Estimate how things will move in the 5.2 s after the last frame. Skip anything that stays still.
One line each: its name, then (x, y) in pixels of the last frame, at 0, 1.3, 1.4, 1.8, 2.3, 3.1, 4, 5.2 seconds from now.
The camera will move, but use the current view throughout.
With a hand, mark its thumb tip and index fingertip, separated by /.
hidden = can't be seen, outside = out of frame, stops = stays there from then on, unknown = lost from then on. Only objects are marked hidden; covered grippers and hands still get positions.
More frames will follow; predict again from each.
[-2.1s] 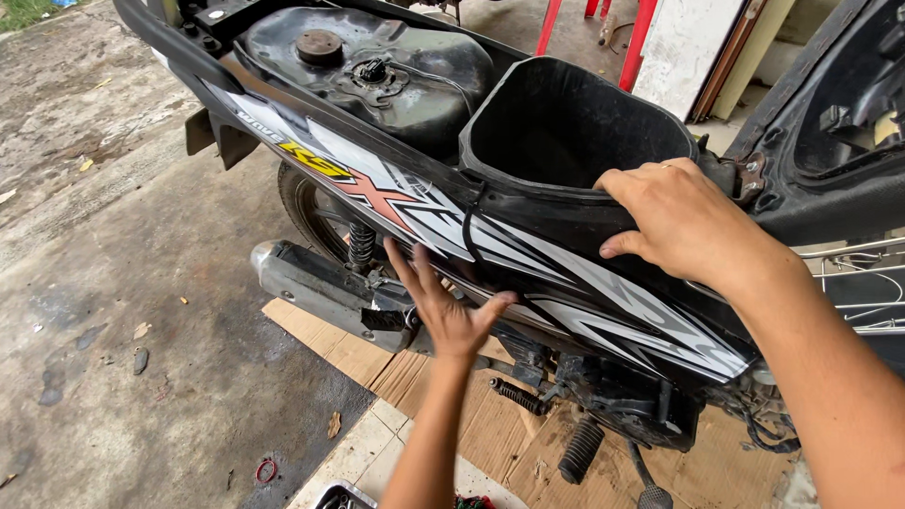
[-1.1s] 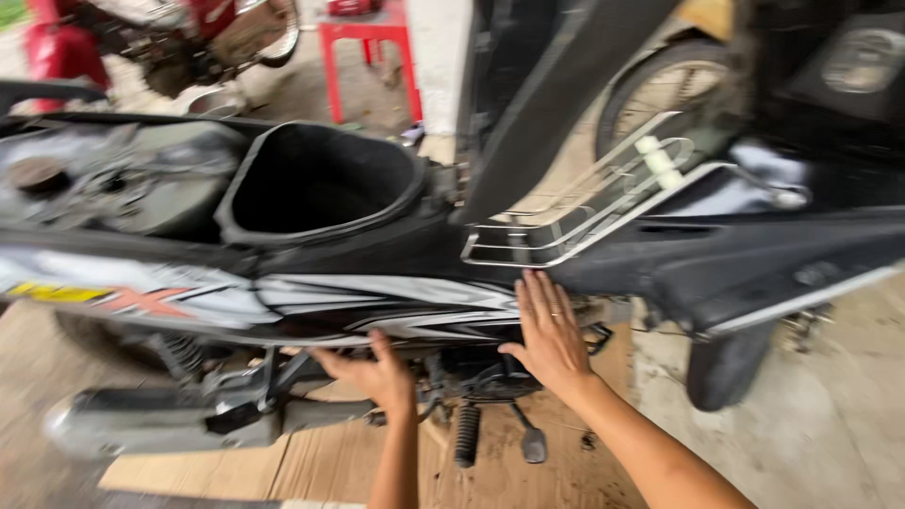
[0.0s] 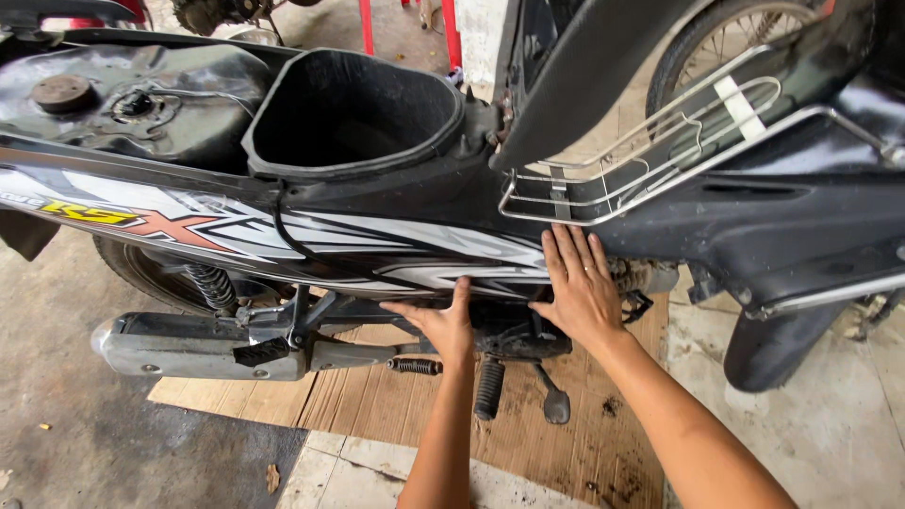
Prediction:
black and white motorcycle side panel: (413, 252) (387, 269) (383, 267) (383, 267) (390, 262) (379, 270) (458, 255) (435, 212)
left hand: (469, 288)/(383, 309) (446, 289)/(364, 324) (417, 281)/(339, 314) (414, 277)/(336, 304) (465, 293)/(361, 307) (550, 305)/(446, 307) (400, 267)/(329, 292) (245, 268)/(275, 254)
right hand: (536, 309)/(543, 241) (568, 297)/(564, 286) (568, 297)/(567, 288) (570, 297)/(564, 288) (565, 293)/(565, 283) (571, 293)/(567, 287) (502, 286)/(519, 287) (336, 278)/(303, 146)

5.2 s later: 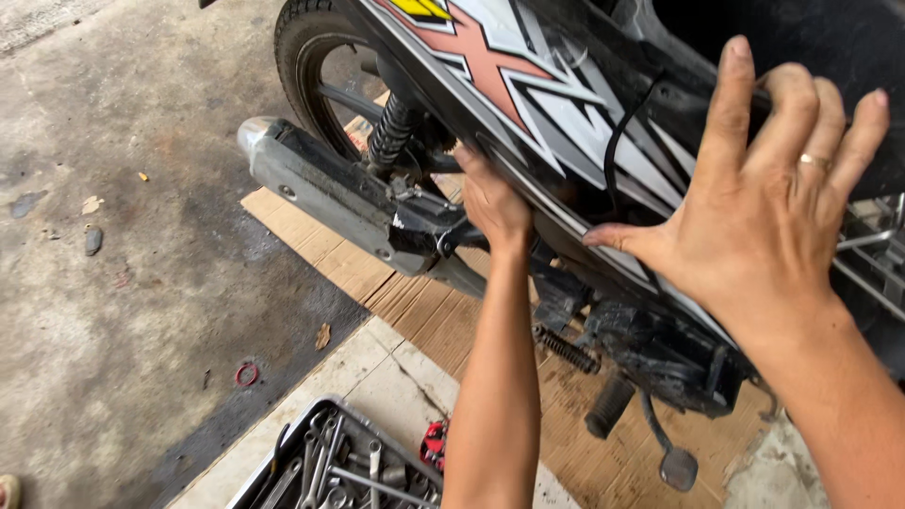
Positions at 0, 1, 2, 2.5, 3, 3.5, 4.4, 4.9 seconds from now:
black and white motorcycle side panel: (676, 198) (763, 275) (580, 192) (644, 220) (738, 277) stops
left hand: (457, 157)/(477, 151) (532, 190)/(508, 139) (435, 445)/(444, 430) (773, 349)/(835, 327) (522, 371)/(522, 369) outside (320, 474)/(323, 473) outside
right hand: (592, 244)/(749, 46) (562, 236)/(708, 74) outside outside outside (511, 413)/(517, 404) outside unknown

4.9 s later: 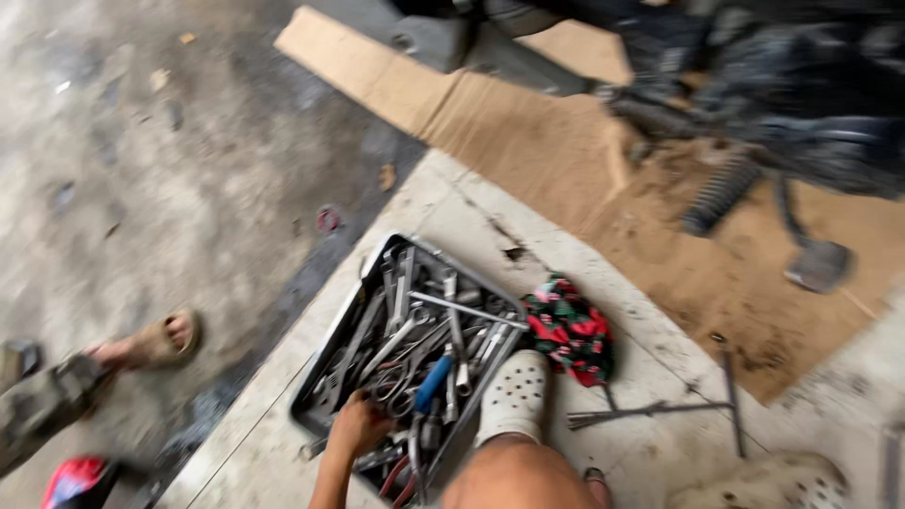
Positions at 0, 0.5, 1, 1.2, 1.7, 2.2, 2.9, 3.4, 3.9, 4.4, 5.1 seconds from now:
orange-handled screwdriver: (464, 362) (641, 260) outside outside hidden hidden hidden hidden hidden hidden hidden

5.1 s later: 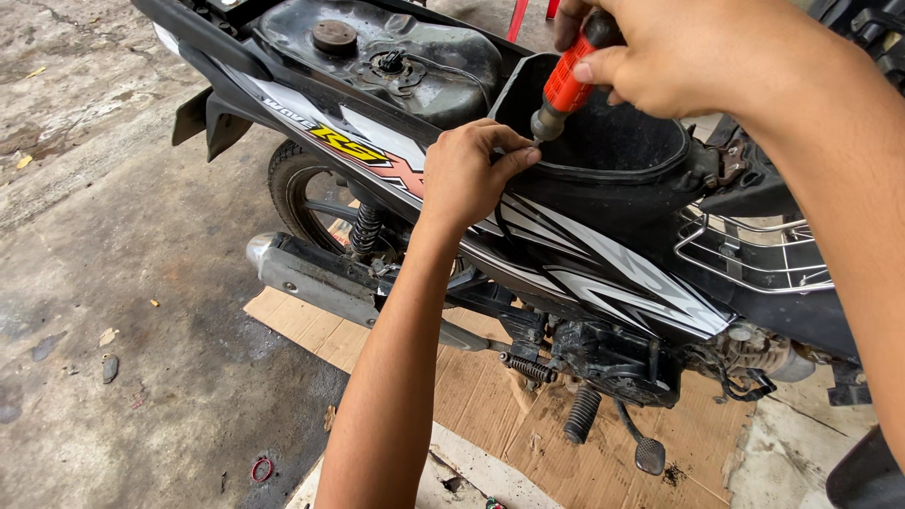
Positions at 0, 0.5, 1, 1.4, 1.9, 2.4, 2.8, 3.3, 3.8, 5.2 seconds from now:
orange-handled screwdriver: (567, 85) (538, 92) (562, 92) (567, 91) (569, 92) (568, 92) (568, 91) (553, 90) (551, 88) (571, 103)
right hand: (578, 74)/(575, 47) (550, 88)/(521, 73) (559, 86)/(561, 73) (587, 87)/(583, 76) (600, 84)/(592, 85) unknown

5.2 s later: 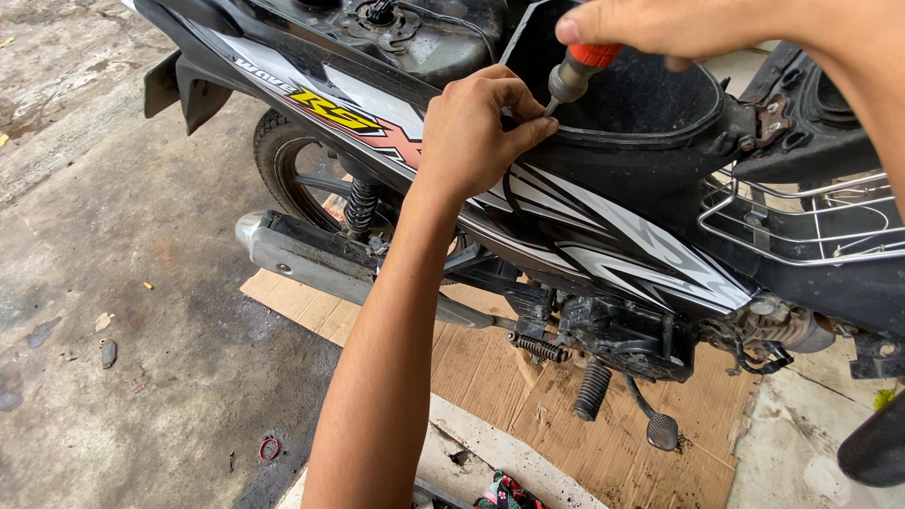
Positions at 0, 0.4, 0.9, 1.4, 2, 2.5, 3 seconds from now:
orange-handled screwdriver: (591, 52) (568, 42) (583, 33) (558, 53) (590, 38) (636, 27) (670, 123)
left hand: (555, 131)/(536, 132) (556, 129)/(531, 132) (558, 131)/(537, 129) (537, 131)/(537, 119) (516, 138)/(536, 124) (522, 127)/(515, 121) (537, 142)/(527, 134)
right hand: (564, 40)/(626, 52) (550, 45)/(586, 52) (574, 15)/(618, 35) (531, 19)/outside (561, 36)/(617, 28) (641, 54)/outside (627, 112)/(629, 102)

